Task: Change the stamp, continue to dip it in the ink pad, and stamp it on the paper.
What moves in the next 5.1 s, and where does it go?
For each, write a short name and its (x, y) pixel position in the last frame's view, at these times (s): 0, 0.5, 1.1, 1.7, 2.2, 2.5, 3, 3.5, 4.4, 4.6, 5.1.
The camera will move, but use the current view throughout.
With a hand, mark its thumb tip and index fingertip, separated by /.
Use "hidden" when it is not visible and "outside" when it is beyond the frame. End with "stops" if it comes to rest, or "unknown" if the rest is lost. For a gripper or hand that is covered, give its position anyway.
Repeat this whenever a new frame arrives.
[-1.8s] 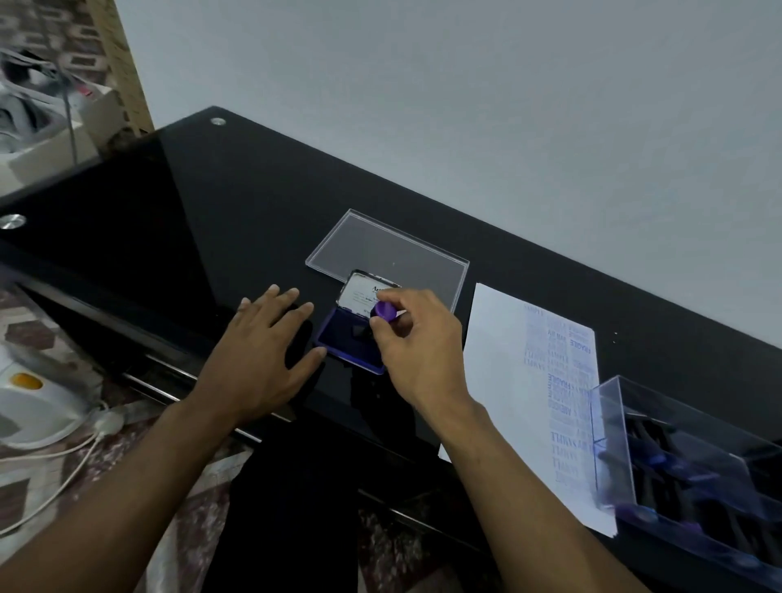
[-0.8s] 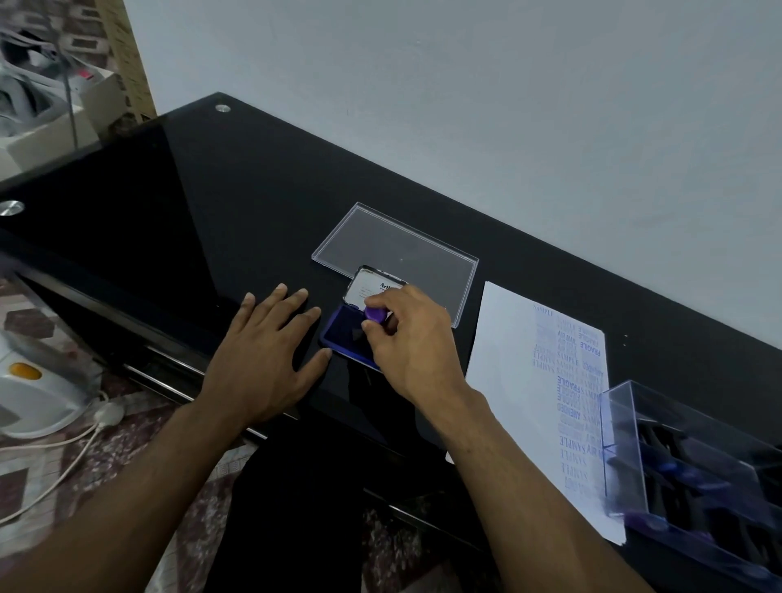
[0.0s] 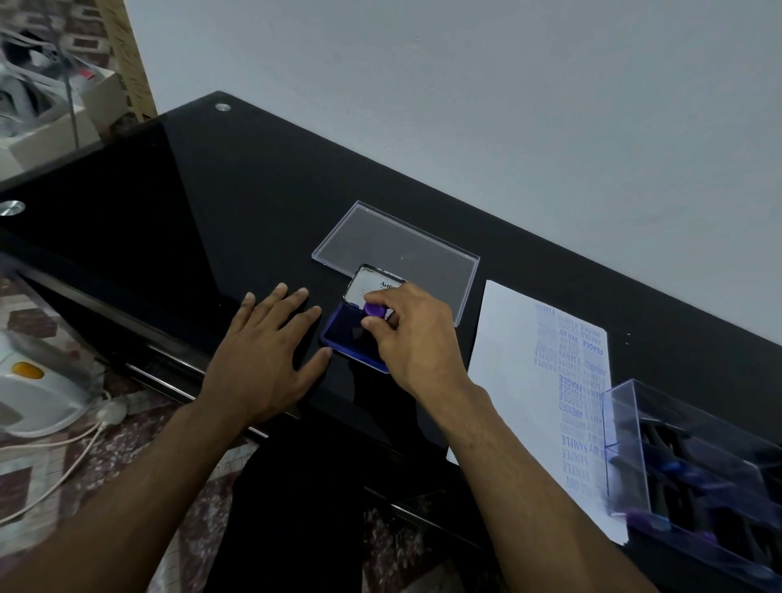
black rubber stamp with purple top: (371, 318) (372, 318) (373, 319) (471, 330) (574, 362) (592, 363) (578, 357) (570, 356) stops
left hand: (328, 347)/(313, 307) (328, 347)/(313, 308) (328, 347)/(313, 309) (414, 350)/(400, 300) (523, 380)/(512, 330) (534, 373)/(521, 329) (526, 368)/(511, 332) stops
right hand: (367, 316)/(367, 292) (368, 319)/(368, 296) (367, 320)/(367, 296) (466, 332)/(472, 310) (573, 361)/(580, 347) (591, 359)/(596, 346) (577, 354)/(581, 338) (568, 353)/(573, 337) (563, 356)/(568, 340) (561, 355)/(567, 345) (563, 356)/(566, 348)

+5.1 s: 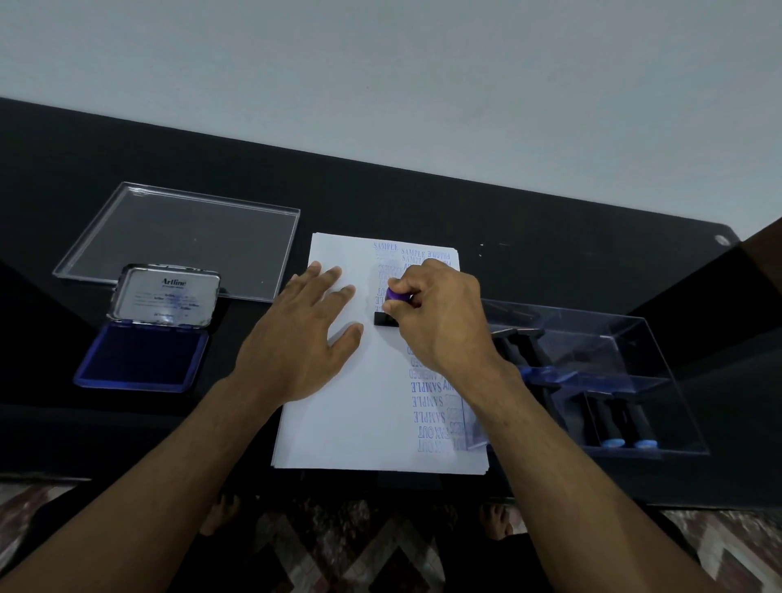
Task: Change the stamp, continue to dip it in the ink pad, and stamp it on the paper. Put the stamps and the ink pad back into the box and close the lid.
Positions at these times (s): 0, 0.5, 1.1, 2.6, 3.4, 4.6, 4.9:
black rubber stamp with purple top: (396, 298) (395, 304) (394, 299) (429, 298) (636, 353) (603, 400) hidden
left hand: (358, 323)/(347, 285) (357, 323)/(347, 285) (357, 324)/(347, 285) (356, 324)/(347, 284) (522, 365)/(513, 314) (560, 402)/(558, 358) (555, 402)/(555, 359)
right hand: (389, 299)/(393, 289) (392, 304)/(396, 299) (392, 298)/(393, 290) (441, 283)/(447, 263) (624, 355)/(630, 341) (616, 421)/(623, 421) (620, 413)/(618, 440)

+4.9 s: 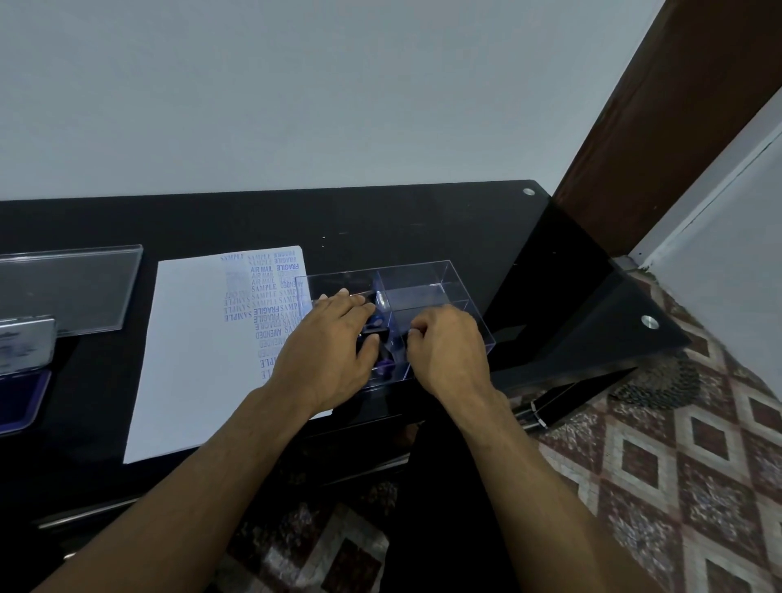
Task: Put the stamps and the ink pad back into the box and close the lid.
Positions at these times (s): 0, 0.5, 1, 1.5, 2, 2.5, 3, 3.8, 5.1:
Artline ink pad: (22, 370) (22, 370) (22, 370) (22, 370) (10, 377) (10, 374) outside (17, 397) (310, 303)
left hand: (371, 337)/(369, 305) (311, 341)/(304, 304) (64, 396)/(45, 353) outside outside outside outside outside (261, 292)/(254, 301)
right hand: (424, 331)/(422, 351) (343, 340)/(353, 310) (93, 381)/(113, 332) outside outside/(21, 305) outside/(20, 296) outside (16, 386)/(44, 401) (336, 290)/(328, 306)

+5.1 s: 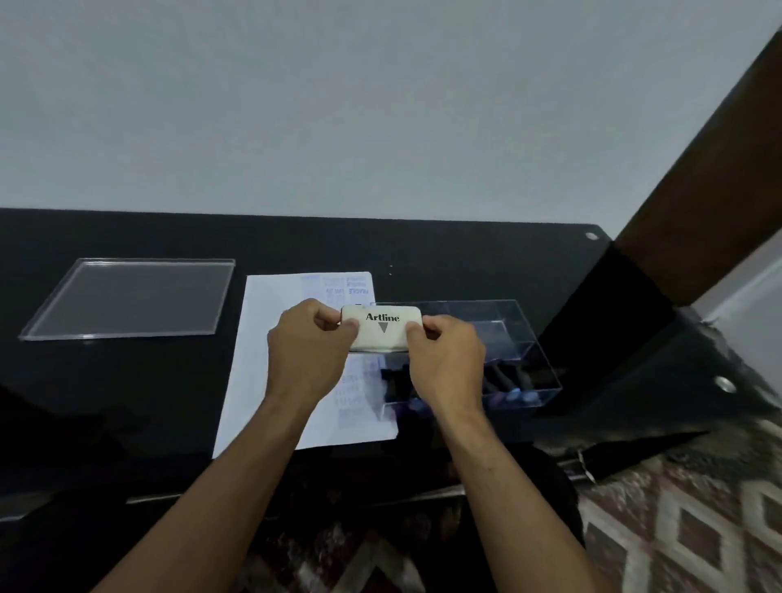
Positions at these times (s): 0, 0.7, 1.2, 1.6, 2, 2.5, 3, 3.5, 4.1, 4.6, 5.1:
Artline ink pad: (382, 328) (470, 319) (471, 324) (473, 325) (476, 328) (474, 335) (480, 335) stops
clear plastic lid: (137, 297) (137, 297) (137, 297) (137, 297) (137, 297) (137, 297) (137, 297) (137, 297) (137, 297) (165, 294) (159, 316)
left hand: (350, 315)/(343, 323) (465, 309)/(449, 302) (470, 311)/(457, 311) (470, 322)/(463, 317) (455, 323)/(457, 325) (459, 334)/(461, 325) (411, 347)/(407, 322) (184, 363)/(171, 332) (72, 337)/(45, 313) (90, 292)/(63, 282) (79, 295)/(47, 283)
right hand: (418, 320)/(408, 335) (503, 316)/(502, 322) (497, 326)/(497, 334) (498, 331)/(497, 341) (497, 329)/(500, 346) (501, 331)/(501, 335) (442, 340)/(448, 324) (233, 349)/(256, 311) (117, 330)/(171, 287) (130, 306)/(184, 280) (186, 295)/(198, 274)

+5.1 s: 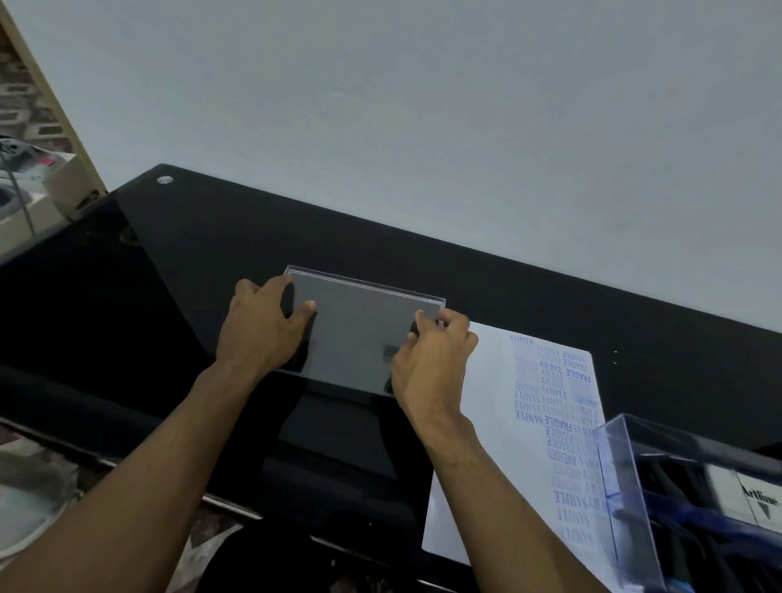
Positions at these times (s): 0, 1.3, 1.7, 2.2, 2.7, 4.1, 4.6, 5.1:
clear plastic lid: (356, 331) (650, 473) (655, 477) (649, 476) (696, 306) stops
clear plastic stamp box: (701, 511) (701, 511) (701, 511) (701, 511) (727, 525) (674, 320) (674, 316) (680, 322)
left hand: (314, 303)/(288, 280) (690, 475)/(637, 401) (706, 496)/(658, 425) (706, 504)/(651, 426) outside/(692, 476) (689, 345)/(642, 284) (682, 338)/(637, 280) (669, 366)/(630, 305)
right hand: (409, 333)/(420, 311) outside outside outside outside (721, 351)/(751, 320) (719, 344)/(750, 317) (715, 373)/(759, 346)

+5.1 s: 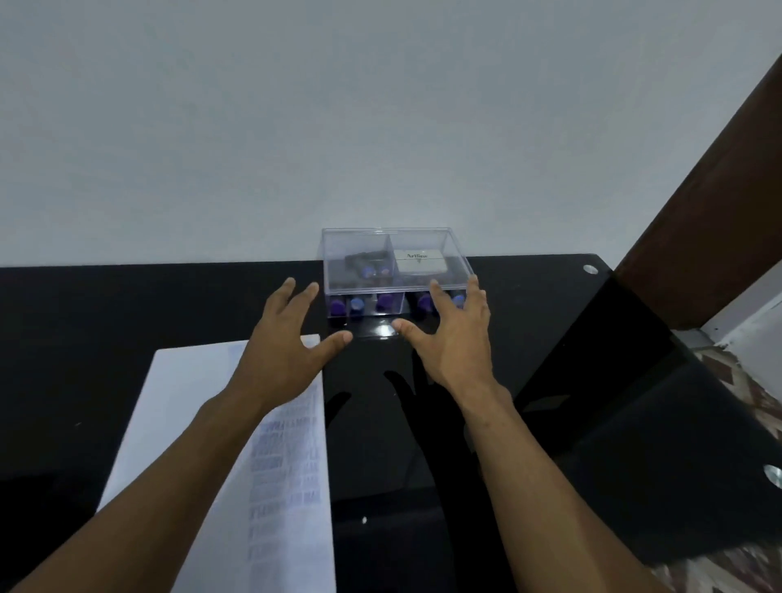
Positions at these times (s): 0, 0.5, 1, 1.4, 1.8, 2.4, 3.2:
white stamped paper sheets: (250, 459) (250, 459) (235, 453) (239, 455) (232, 461) (246, 384) (253, 331)
left hand: (347, 330)/(311, 280) (152, 545)/(130, 487) (104, 559)/(64, 586) (90, 563)/(85, 546) (94, 556)/(82, 477) (136, 429)/(128, 386) (176, 366)/(174, 347)
right hand: (397, 319)/(436, 280) (226, 538)/(291, 453) (253, 542)/(317, 511) (260, 544)/(322, 495) (260, 542)/(298, 485) (286, 413)/(306, 375) (281, 353)/(297, 327)

